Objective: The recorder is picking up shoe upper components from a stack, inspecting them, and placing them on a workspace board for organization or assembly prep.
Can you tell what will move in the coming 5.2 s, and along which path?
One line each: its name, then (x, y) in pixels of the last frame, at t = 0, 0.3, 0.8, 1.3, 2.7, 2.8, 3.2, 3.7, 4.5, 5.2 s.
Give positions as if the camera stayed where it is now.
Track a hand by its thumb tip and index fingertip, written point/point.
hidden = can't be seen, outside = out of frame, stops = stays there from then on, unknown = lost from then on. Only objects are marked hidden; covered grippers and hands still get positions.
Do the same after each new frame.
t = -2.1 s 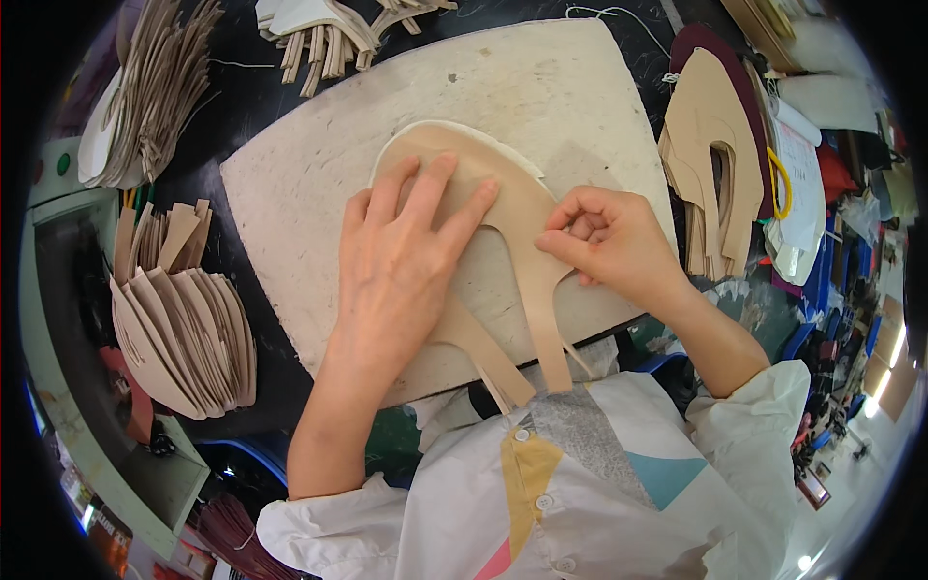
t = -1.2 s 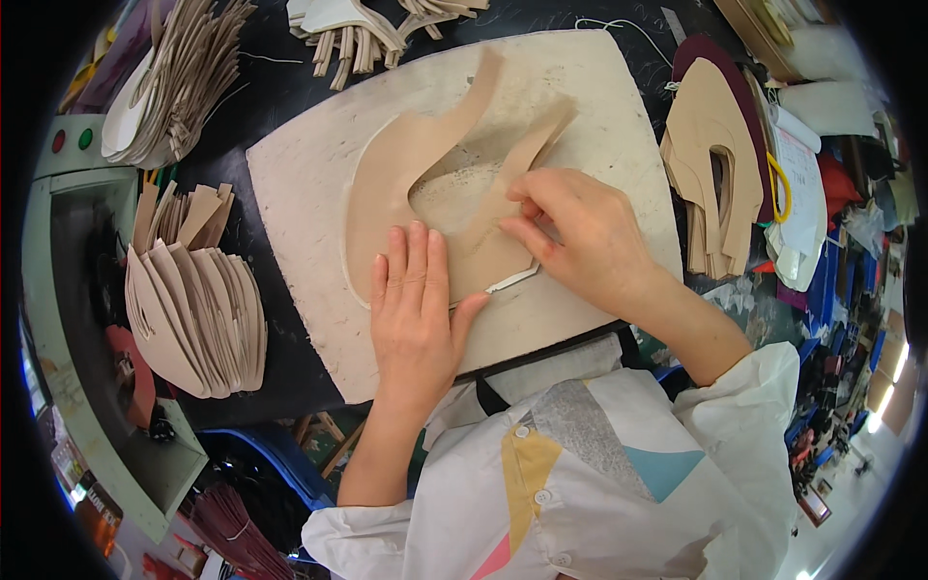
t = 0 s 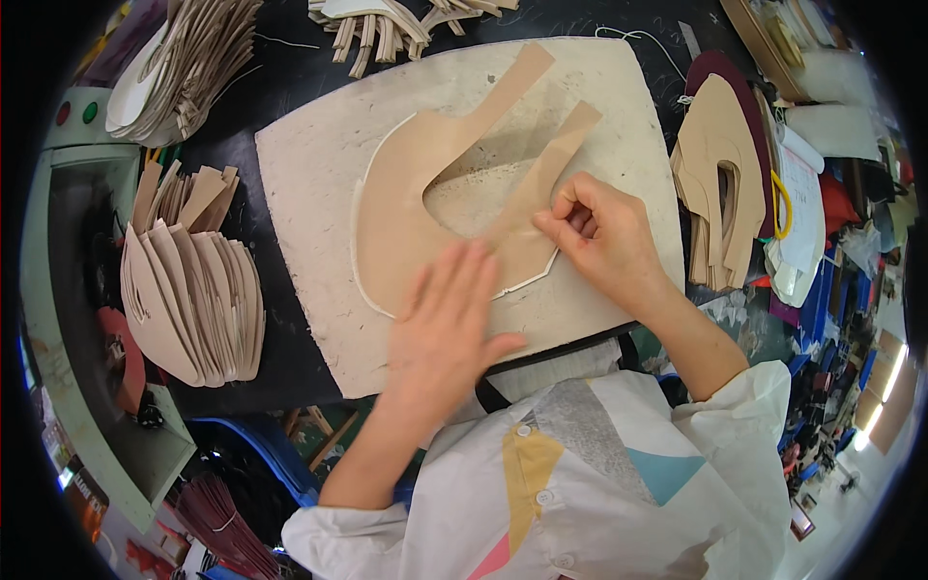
tan shoe upper with white lining: (394, 225) (391, 222) (397, 236) (165, 339) (144, 314) stops
tan U-shaped shoe upper: (719, 128) (719, 128) (719, 128) (719, 128) (713, 126) (721, 127) (728, 95) (473, 169) (484, 154) (491, 154)
left hand: (520, 339)/(491, 261) (476, 345)/(453, 274) (447, 319)/(452, 268) (147, 355)/(124, 353) (370, 235)/(363, 204) (358, 239)/(350, 213) (510, 221)/outside (430, 226)/(427, 207) (457, 217)/(486, 166) (452, 216)/(492, 173)
right hand: (546, 220)/(564, 216) (497, 310)/(497, 258) (600, 215)/(593, 171) (611, 199)/(611, 171) (740, 122)/(754, 111) (748, 118)/(757, 106) unknown

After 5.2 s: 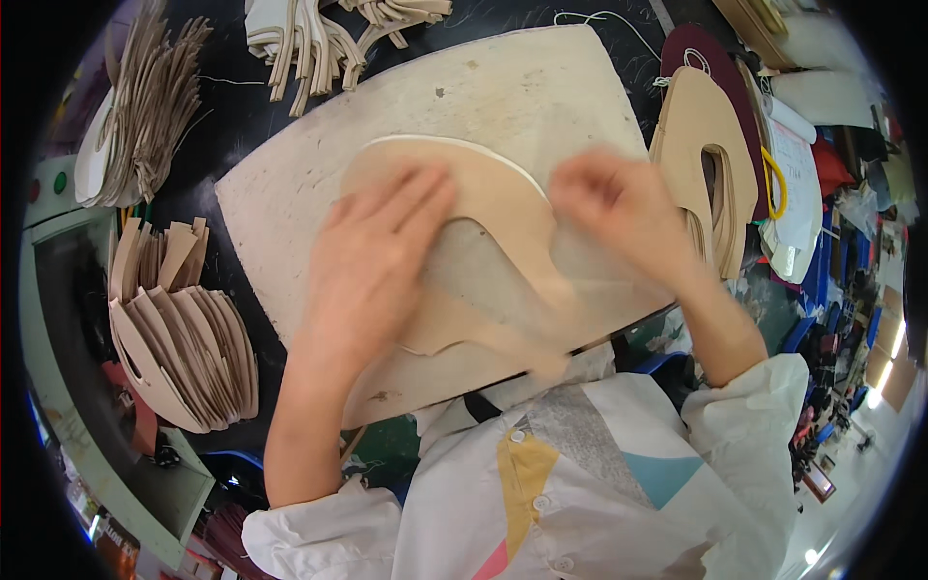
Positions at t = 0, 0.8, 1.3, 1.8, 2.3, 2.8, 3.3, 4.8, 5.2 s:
tan U-shaped shoe upper: (442, 181) (373, 275) (163, 392) (171, 404) (158, 388) stops
white and beige shoe lining: outside outside outside outside outside outside (433, 199) (638, 413) (638, 413)
tan U-shaped shoe upper: (702, 116) (702, 116) (702, 116) (702, 116) (702, 116) (702, 116) (701, 112) (572, 210) (445, 213)
left hand: (415, 247)/(450, 196) (453, 375)/(425, 300) (148, 420)/(138, 411) (257, 368)/(161, 361) outside outside (353, 257)/(346, 240) (326, 302)/(305, 205) (388, 250)/(385, 226)
right hand: (568, 196)/(571, 186) (523, 238)/(551, 225) (557, 195)/(577, 207) (558, 204)/(572, 212) (599, 201)/(606, 196) (717, 142)/(726, 127) (719, 137)/(718, 134) (760, 217)/(716, 186) (489, 205)/(507, 206)

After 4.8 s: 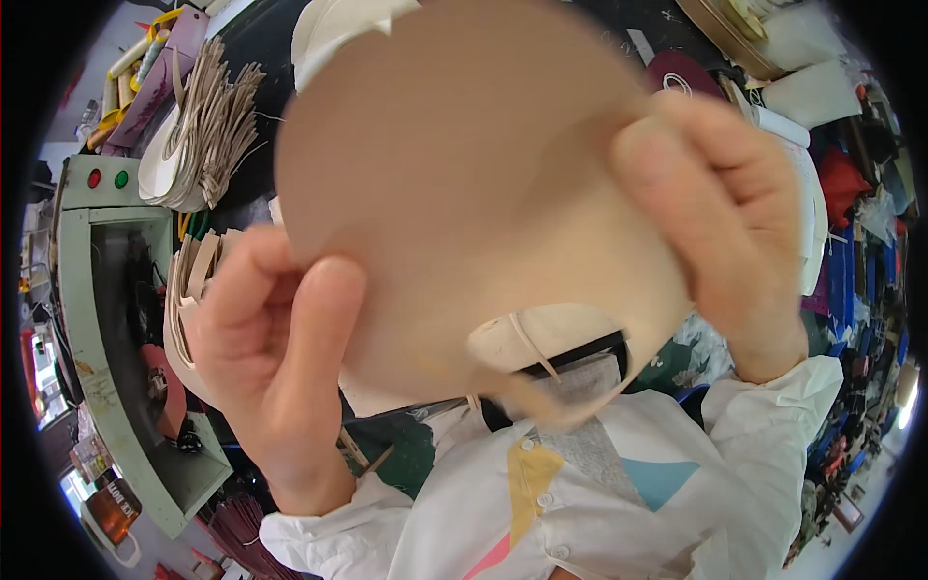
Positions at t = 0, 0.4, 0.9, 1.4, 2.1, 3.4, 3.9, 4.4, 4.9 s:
tan U-shaped shoe upper: (478, 188) (460, 234) (463, 226) (466, 191) (464, 201) (392, 273) (367, 290) (192, 348) (192, 348)
left hand: (347, 241)/(342, 191) (410, 259)/(408, 239) (410, 247)/(406, 228) (431, 245)/(460, 201) (496, 246)/(511, 208) (526, 384)/(483, 293) (307, 351)/(291, 324) (188, 256)/(171, 244) (322, 51)/(303, 46)
right hand: (616, 172)/(584, 162) (492, 224)/(509, 226) (494, 215)/(519, 223) (487, 190)/(495, 172) (553, 234)/(560, 229) (511, 263)/(526, 259) (534, 243)/(548, 246) (518, 253)/(530, 253) (717, 160)/(727, 145)

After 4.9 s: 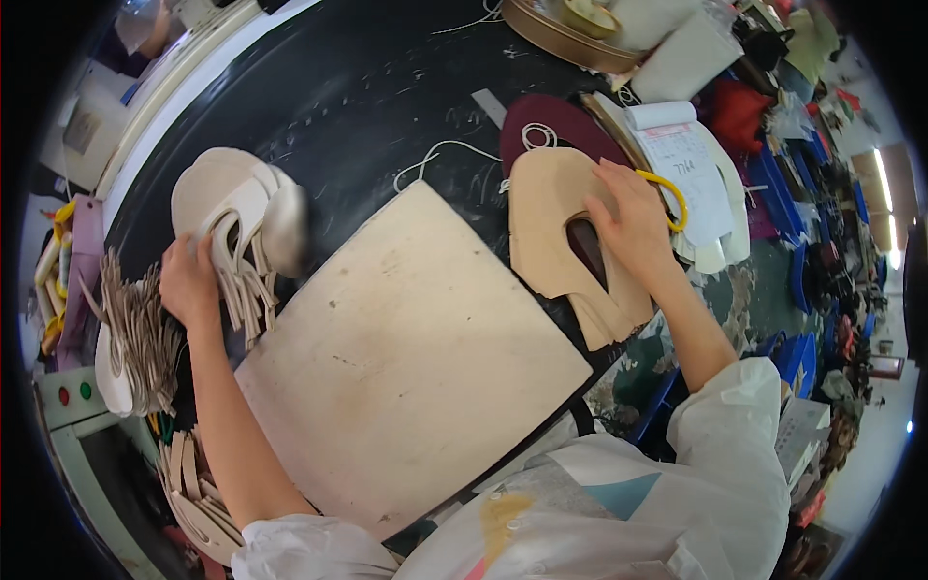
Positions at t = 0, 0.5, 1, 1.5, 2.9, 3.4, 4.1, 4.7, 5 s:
white and beige shoe lining: (220, 191) (223, 341) (377, 376) (379, 377) (405, 364) (405, 364) (405, 364) hidden hidden
tan U-shaped shoe upper: (558, 188) (558, 188) (547, 191) (548, 187) (549, 181) (412, 377) (380, 396) (374, 388) (375, 386)
left hand: (201, 236)/(185, 233) (188, 444)/(171, 429) (327, 432)/(312, 419) (353, 408)/(337, 386) (441, 346)/(410, 294) (329, 378)/(312, 316) (370, 434)/(354, 421) (362, 428)/(351, 419) (365, 429)/(354, 409)
right hand: (592, 199)/(597, 178) (581, 201)/(582, 180) (587, 206)/(579, 191) (584, 200)/(586, 178) (592, 207)/(587, 193) (444, 413)/(348, 258) (403, 378)/(417, 363) (387, 369)/(413, 350) (389, 369)/(402, 345)

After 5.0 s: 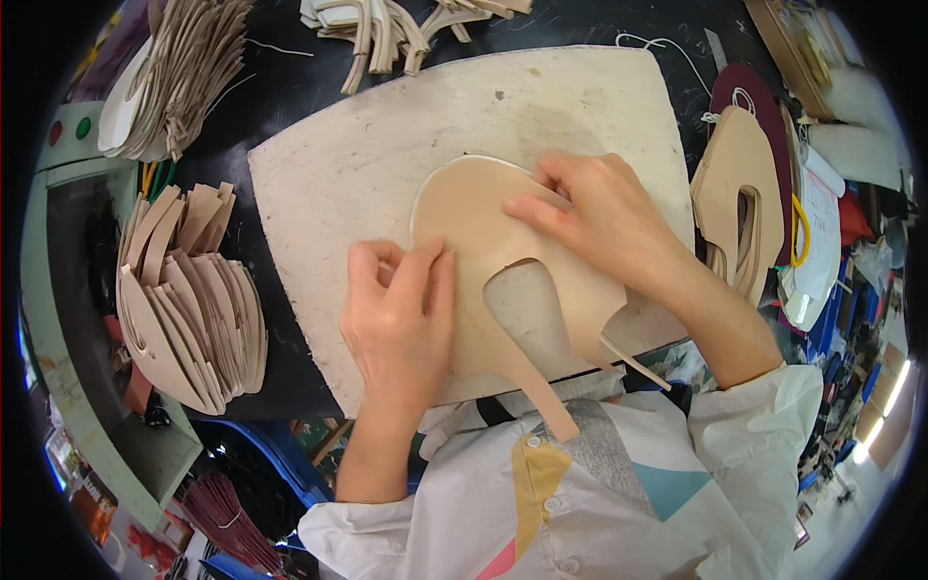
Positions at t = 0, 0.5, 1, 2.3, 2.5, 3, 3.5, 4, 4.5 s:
tan U-shaped shoe upper: (486, 220) (507, 210) (492, 207) (406, 232) (401, 231) (409, 244) (273, 315) (148, 364) (148, 364)
left hand: (438, 269)/(442, 236) (457, 276)/(507, 212) (462, 266)/(468, 217) (523, 340)/(501, 268) (508, 329)/(498, 271) (559, 318)/(543, 248) (255, 364)/(232, 337) (166, 214)/(137, 200) outside
right hand: (518, 208)/(543, 191) (588, 271)/(592, 267) (646, 178)/(647, 167) (546, 266)/(560, 260) (550, 321)/(555, 325) (564, 215)/(588, 209) (598, 179)/(603, 181) (573, 195)/(582, 196) (757, 180)/(769, 171)

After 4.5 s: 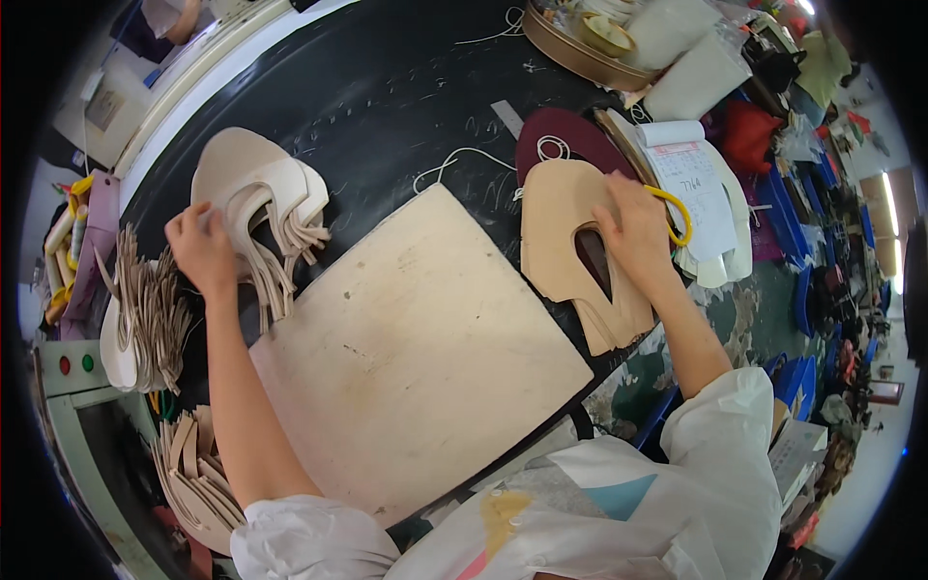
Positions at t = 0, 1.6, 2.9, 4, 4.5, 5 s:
white and beige shoe lining: (244, 167) (336, 339) hidden hidden hidden hidden
tan U-shaped shoe upper: (568, 200) (390, 362) (377, 353) (354, 395) (340, 400) (203, 520)
left hand: (215, 208)/(204, 203) (351, 422)/(341, 412) (400, 404)/(405, 361) (477, 449)/(410, 397) (318, 492)/(309, 477) (202, 508)/(179, 511)
right hand: (601, 207)/(608, 190) (383, 354)/(399, 343) (446, 374)/(450, 364) (428, 369)/(436, 356) (440, 337)/(451, 339) (432, 350)/(438, 348)

